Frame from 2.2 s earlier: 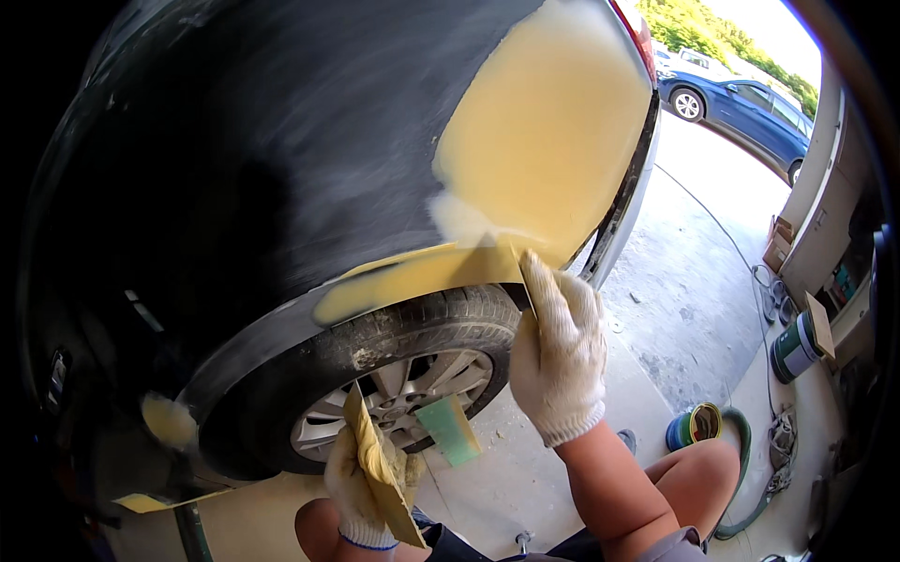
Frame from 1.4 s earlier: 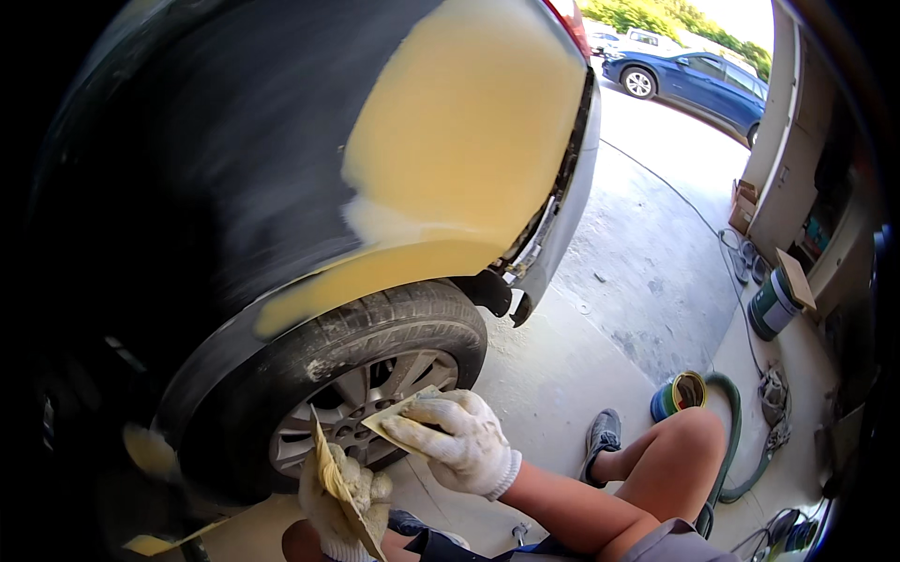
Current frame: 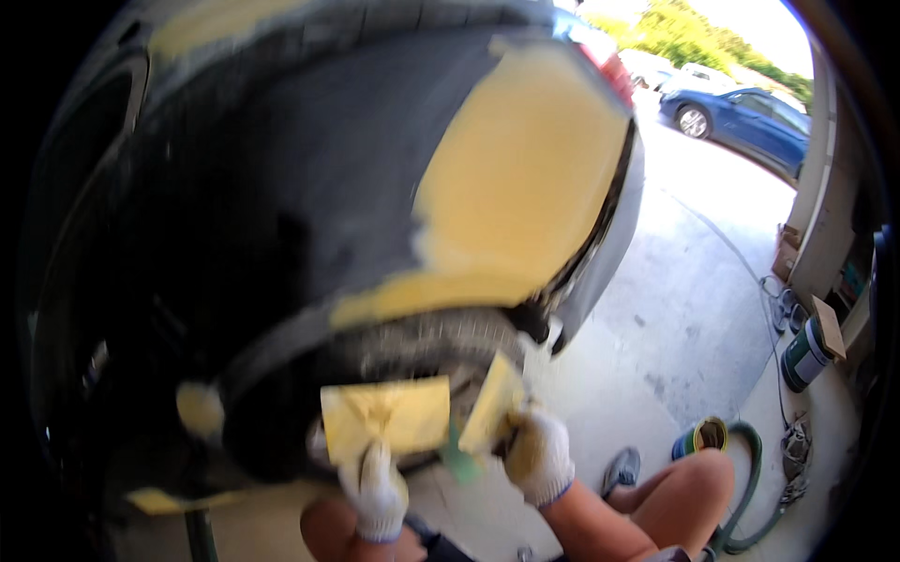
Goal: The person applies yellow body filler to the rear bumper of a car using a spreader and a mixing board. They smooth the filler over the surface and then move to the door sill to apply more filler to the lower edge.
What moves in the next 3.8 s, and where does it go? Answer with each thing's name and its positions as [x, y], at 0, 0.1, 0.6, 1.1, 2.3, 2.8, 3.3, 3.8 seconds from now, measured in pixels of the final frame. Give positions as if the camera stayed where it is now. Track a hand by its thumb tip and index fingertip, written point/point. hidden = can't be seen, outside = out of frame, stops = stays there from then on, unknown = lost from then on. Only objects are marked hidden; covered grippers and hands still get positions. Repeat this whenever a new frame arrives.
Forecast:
mixing board with yellow filler: [385, 416] [388, 421] [430, 435] [463, 471] [420, 460] [353, 399] [329, 387] [328, 386]
metal filler spreader: [491, 403] [486, 413] [476, 430] [477, 427] [465, 418] [498, 413] [575, 365] [600, 307]
left hand: [373, 450]/[356, 425] [381, 452]/[369, 431] [429, 464]/[426, 441] [448, 488]/[454, 474] [391, 434]/[426, 427] [325, 370]/[342, 355] [301, 352]/[321, 358] [303, 349]/[321, 356]
right hand: [513, 411]/[503, 392] [507, 419]/[498, 399] [485, 434]/[478, 415] [490, 437]/[486, 410] [481, 414]/[470, 394] [517, 402]/[506, 397] [591, 368]/[587, 363] [607, 308]/[596, 308]

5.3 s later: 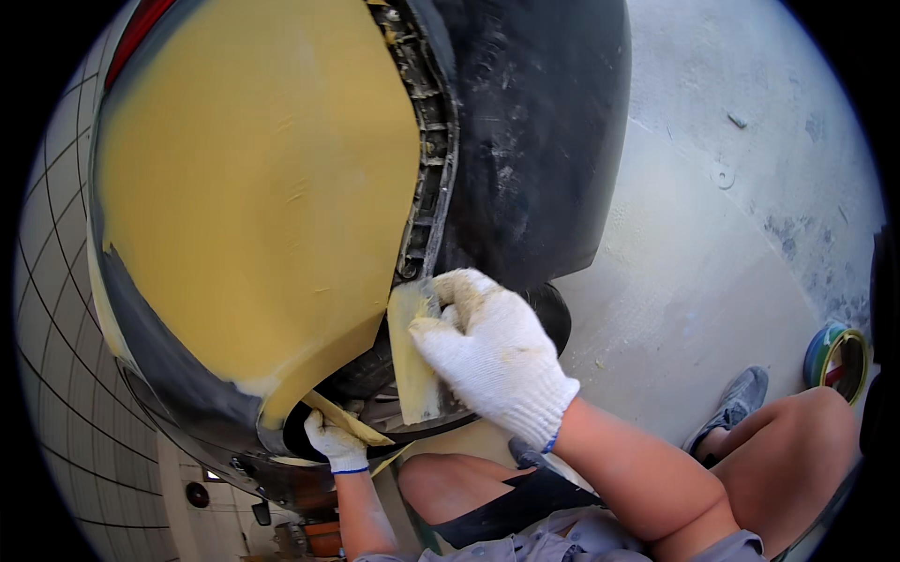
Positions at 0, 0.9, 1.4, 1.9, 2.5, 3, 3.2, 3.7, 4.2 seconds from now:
mixing board with yellow filler: [347, 420] [360, 420] [363, 421] stops
metal filler spreader: [413, 351] [455, 262] [476, 211] [486, 208] [483, 187] [480, 141] [471, 119] [457, 32] [471, 69]
right hand: [423, 315]/[429, 303] [451, 214]/[445, 212] [464, 159]/[457, 163] [479, 165]/[476, 161] [470, 140]/[471, 142] [457, 86]/[461, 98] [444, 65]/[447, 77] outside [449, 17]/[454, 22]

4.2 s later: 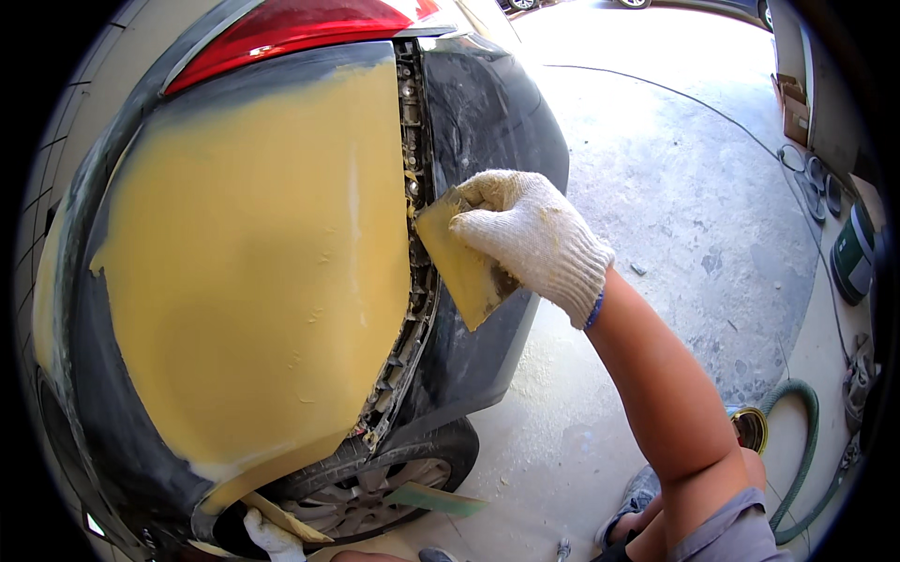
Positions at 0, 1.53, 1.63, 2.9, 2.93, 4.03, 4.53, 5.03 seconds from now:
mixing board with yellow filler: [287, 518] [273, 501] [273, 502] [318, 501] [314, 497] outside outside outside
metal filler spreader: [465, 259] [438, 98] [437, 93] [615, 249] [600, 245] outside outside outside
left hand: [246, 508]/[258, 496] [249, 490]/[257, 472] [249, 490]/[258, 472] [277, 493]/[287, 478] [279, 488]/[288, 473] [371, 561]/[394, 552] outside outside
right hand: [467, 218]/[460, 212] [436, 58]/[434, 66] [433, 55]/[433, 65] [626, 252]/[614, 229] [620, 270]/[613, 246] outside outside outside

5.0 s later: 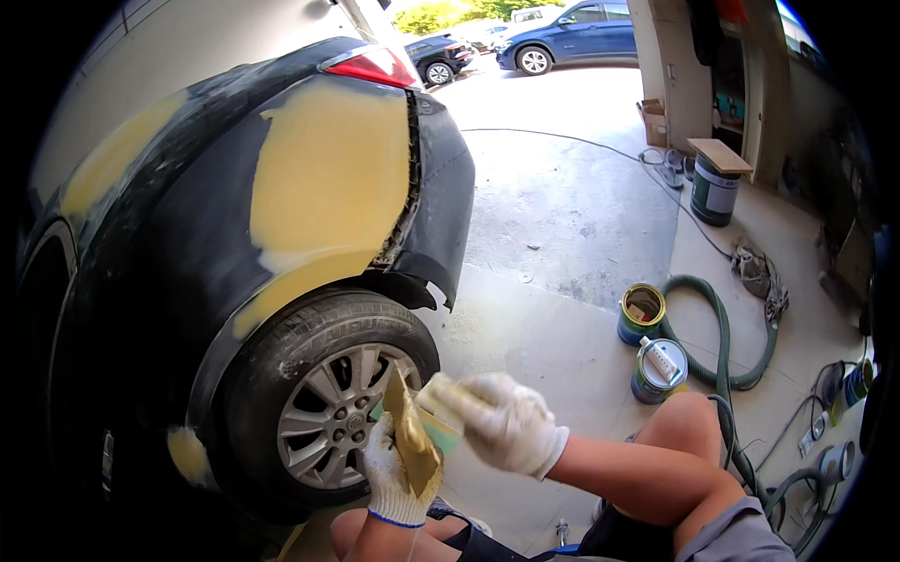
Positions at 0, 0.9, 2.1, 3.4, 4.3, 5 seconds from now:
mixing board with yellow filler: [411, 433] [412, 371] [459, 399] [451, 404] [453, 400] [468, 407]
metal filler spreader: [443, 403] [522, 348] [518, 331] [522, 340] [463, 379] [505, 394]
left hand: [386, 413]/[412, 403] [412, 402]/[395, 367] [443, 411]/[452, 393] [422, 392]/[442, 375] [415, 385]/[447, 366] [431, 390]/[453, 376]
right hand: [466, 423]/[431, 395] [538, 348]/[530, 336] [534, 337]/[522, 326] [525, 338]/[501, 334] [486, 406]/[456, 372] [491, 378]/[477, 386]

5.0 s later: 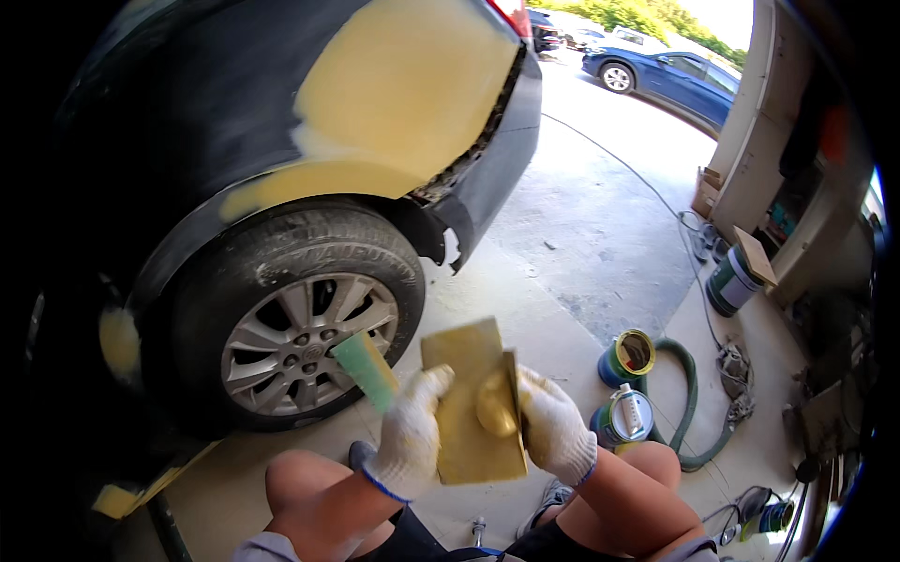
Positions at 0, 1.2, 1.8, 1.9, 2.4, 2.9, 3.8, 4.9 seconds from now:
mixing board with yellow filler: [471, 402] [434, 344] [450, 353] [451, 353] [498, 374] [531, 372] [480, 381] [374, 295]
metal filler spreader: [513, 400] [493, 406] [488, 422] [494, 415] [515, 408] [536, 401] [513, 393] [428, 286]
black rear car door: [49, 330] [49, 330] [49, 330] [49, 330] [49, 330] [49, 330] [49, 330] [79, 367]
left hand: [439, 368]/[466, 360] [438, 399]/[432, 361] [456, 404]/[459, 375] [459, 405]/[462, 376] [503, 407]/[486, 335] [512, 426]/[518, 380] [438, 350]/[466, 340] [46, 331]/[46, 316]
right hand: [507, 379]/[483, 380] [508, 405]/[499, 396] [505, 421]/[491, 402] [505, 421]/[493, 404] [560, 368]/[542, 368] [540, 382]/[530, 382] [524, 424]/[506, 366] [443, 339]/[425, 330]

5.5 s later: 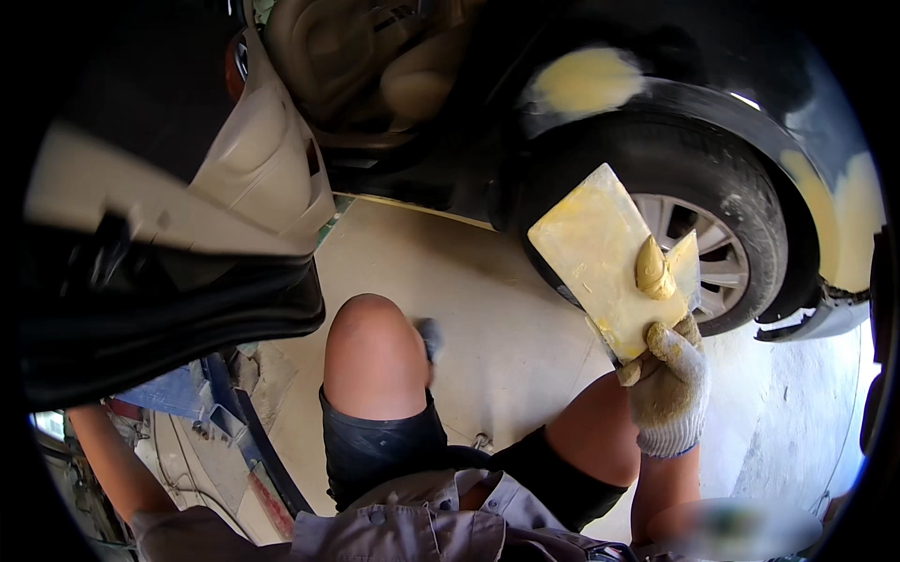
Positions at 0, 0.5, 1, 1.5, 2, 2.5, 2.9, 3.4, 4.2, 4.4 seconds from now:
mixing board with yellow filler: [607, 260] [432, 256] [384, 258] [351, 243] [302, 226] [317, 232] [306, 229] [310, 235] stops
metal filler spreader: [683, 270] [473, 234] [413, 242] [385, 234] [392, 239] [341, 252] [380, 253] [403, 220] stops
black rear car door: [176, 225] [193, 253] [196, 260] [208, 234] stops
left hand: [91, 269]/[82, 247] [151, 400]/[148, 397] [226, 436]/[228, 436] [261, 316]/[272, 309] [286, 214]/[295, 213] [309, 217]/[315, 223] [288, 216]/[294, 217] [291, 221]/[300, 220] stops
right hand: [654, 325]/[640, 287] [467, 270]/[460, 262] [402, 268]/[406, 260] [363, 263]/[371, 255] [402, 240]/[394, 243] [350, 246]/[351, 246] [387, 255]/[387, 260] [407, 226]/[405, 228] stops

